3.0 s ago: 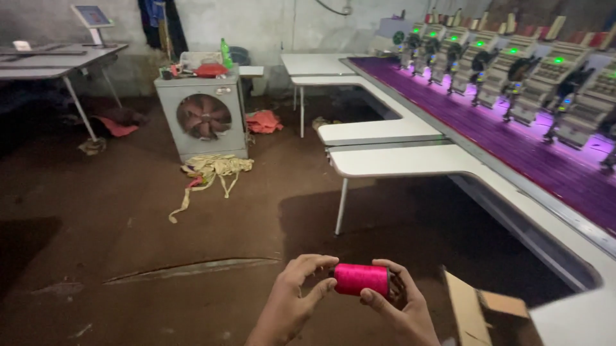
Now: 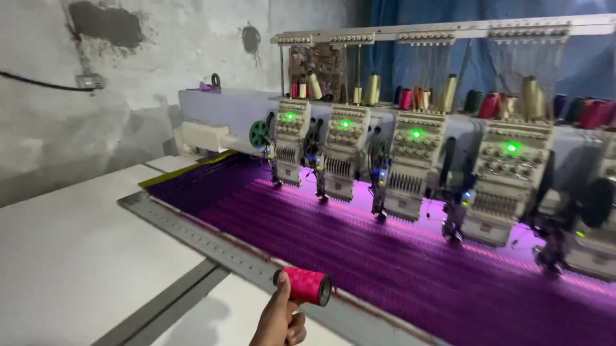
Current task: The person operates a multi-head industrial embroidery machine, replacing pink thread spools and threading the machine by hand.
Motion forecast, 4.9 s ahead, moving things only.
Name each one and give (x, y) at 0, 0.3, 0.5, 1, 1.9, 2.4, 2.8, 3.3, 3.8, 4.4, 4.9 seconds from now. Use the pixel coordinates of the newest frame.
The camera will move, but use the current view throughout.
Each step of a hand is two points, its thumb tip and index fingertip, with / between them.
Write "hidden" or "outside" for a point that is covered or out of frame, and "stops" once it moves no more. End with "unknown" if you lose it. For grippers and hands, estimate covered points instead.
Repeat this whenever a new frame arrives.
pink thread spool: (304, 285) (300, 211) (301, 177) (308, 147) (315, 156) (297, 171) (303, 158) (302, 103) (314, 81) (316, 84) (306, 79)
dark, nearly empty thread spool: hidden (346, 94) (346, 94) (346, 94) (346, 94) (346, 94) (346, 94) (346, 94) (346, 94) (357, 106) (327, 96)
left hand: (280, 275)/(312, 290) (286, 214)/(303, 232) (295, 183)/(313, 196) (303, 159)/(316, 164) (304, 165)/(320, 178) (293, 177)/(308, 190) (289, 172)/(311, 178) (296, 113)/(299, 123) (324, 85)/(316, 81) (324, 84)/(316, 82) (312, 81)/(305, 78)

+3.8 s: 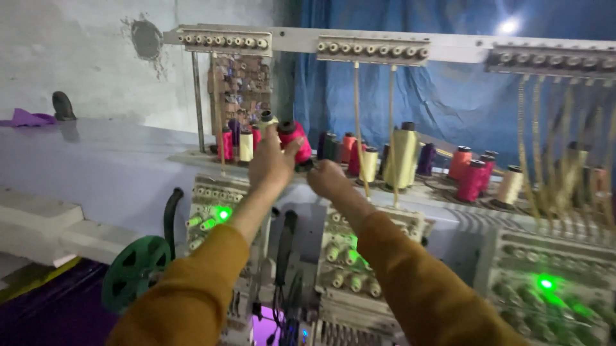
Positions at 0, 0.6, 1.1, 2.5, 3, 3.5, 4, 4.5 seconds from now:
pink thread spool: (295, 141) (295, 140) (275, 133) (314, 130) (327, 150) (330, 157) stops
dark, nearly empty thread spool: (330, 148) (337, 158) (303, 156) (303, 184) (307, 193) (287, 199) (284, 221) (279, 245)
left hand: (304, 139)/(281, 127) (300, 135)/(279, 127) (278, 131)/(259, 123) (317, 130)/(303, 120) (330, 137)/(316, 130) (297, 165)/(295, 175) (293, 139)/(294, 145) (297, 154)/(298, 163)
right hand: (309, 174)/(308, 176) (333, 148)/(334, 145) (303, 146)/(294, 138) (290, 185)/(294, 165) (292, 189)/(297, 170) (273, 199)/(275, 177) (275, 215)/(283, 196) (284, 242)/(277, 225)

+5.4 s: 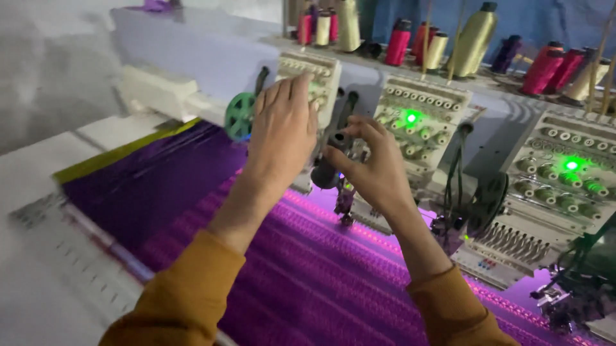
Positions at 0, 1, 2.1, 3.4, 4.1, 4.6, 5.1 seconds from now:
dark, nearly empty thread spool: (331, 161) outside hidden hidden hidden hidden hidden
left hand: (312, 102)/(307, 75) outside (256, 255)/(246, 249) (381, 52)/(382, 60) (383, 53)/(375, 55) (376, 1)/(374, 11) (376, 50)/(375, 58)
right hand: (325, 152)/(343, 135) outside (263, 268)/(264, 241) (402, 22)/(416, 3) (386, 40)/(401, 17) (375, 42)/(385, 19) (381, 45)/(388, 25)

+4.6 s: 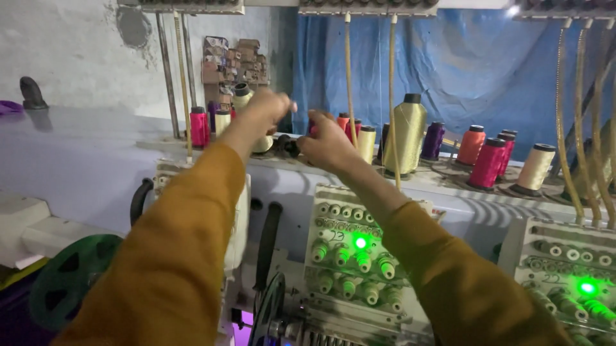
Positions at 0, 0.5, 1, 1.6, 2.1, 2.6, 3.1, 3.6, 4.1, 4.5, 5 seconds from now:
left hand: (286, 100)/(286, 109) (296, 147)/(297, 155) (297, 100)/(290, 100) (294, 66)/(289, 72) (297, 15)/(290, 28) (293, 14)/(308, 1) (304, 31)/outside (289, 40)/(284, 44) (304, 54)/(301, 59) (299, 36)/(290, 41) (246, 18)/(251, 20)
right hand: (293, 146)/(300, 119) (302, 148)/(305, 124) (285, 145)/(295, 119) (301, 103)/(286, 98) (303, 31)/(303, 40) (311, 32)/(312, 43) (303, 15)/(299, 20) (319, 45)/(312, 50) (309, 36)/(304, 44) (314, 35)/(307, 35) (308, 36)/(303, 35)

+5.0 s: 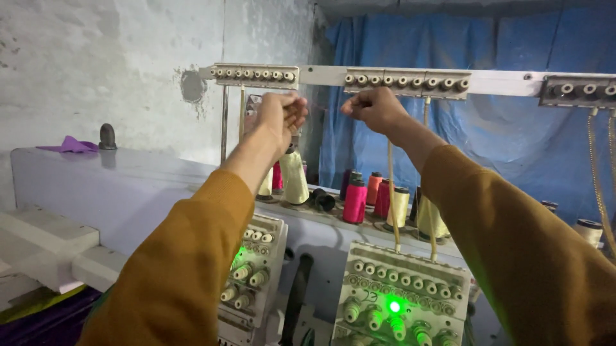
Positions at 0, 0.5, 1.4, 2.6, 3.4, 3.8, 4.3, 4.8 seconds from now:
left hand: (295, 96)/(298, 97) (263, 106)/(265, 104) (259, 117)/(260, 104) (281, 136)/(284, 126) (317, 166)/(317, 176) (319, 181)/(312, 171) (297, 148)/(298, 155) (295, 145)/(296, 154)
right hand: (345, 110)/(341, 109) (347, 116)/(345, 115) (336, 130)/(318, 116) (294, 174)/(289, 177) (317, 182)/(306, 181) (316, 189)/(312, 185) (356, 200)/(345, 197) (265, 226)/(266, 234)

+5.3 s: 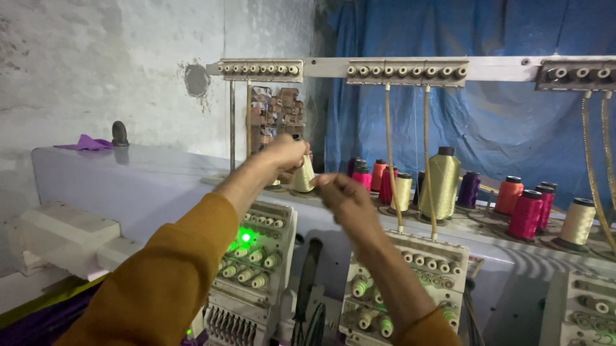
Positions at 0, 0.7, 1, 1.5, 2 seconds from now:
left hand: (304, 150)/(306, 157) (303, 152)/(304, 162) (312, 146)/(304, 146) (307, 147)/(305, 145) (313, 150)/(307, 155)
right hand: (323, 180)/(312, 182) (382, 142)/(371, 145) (316, 175)/(311, 173) (313, 174)/(306, 164) (330, 161)/(330, 150)

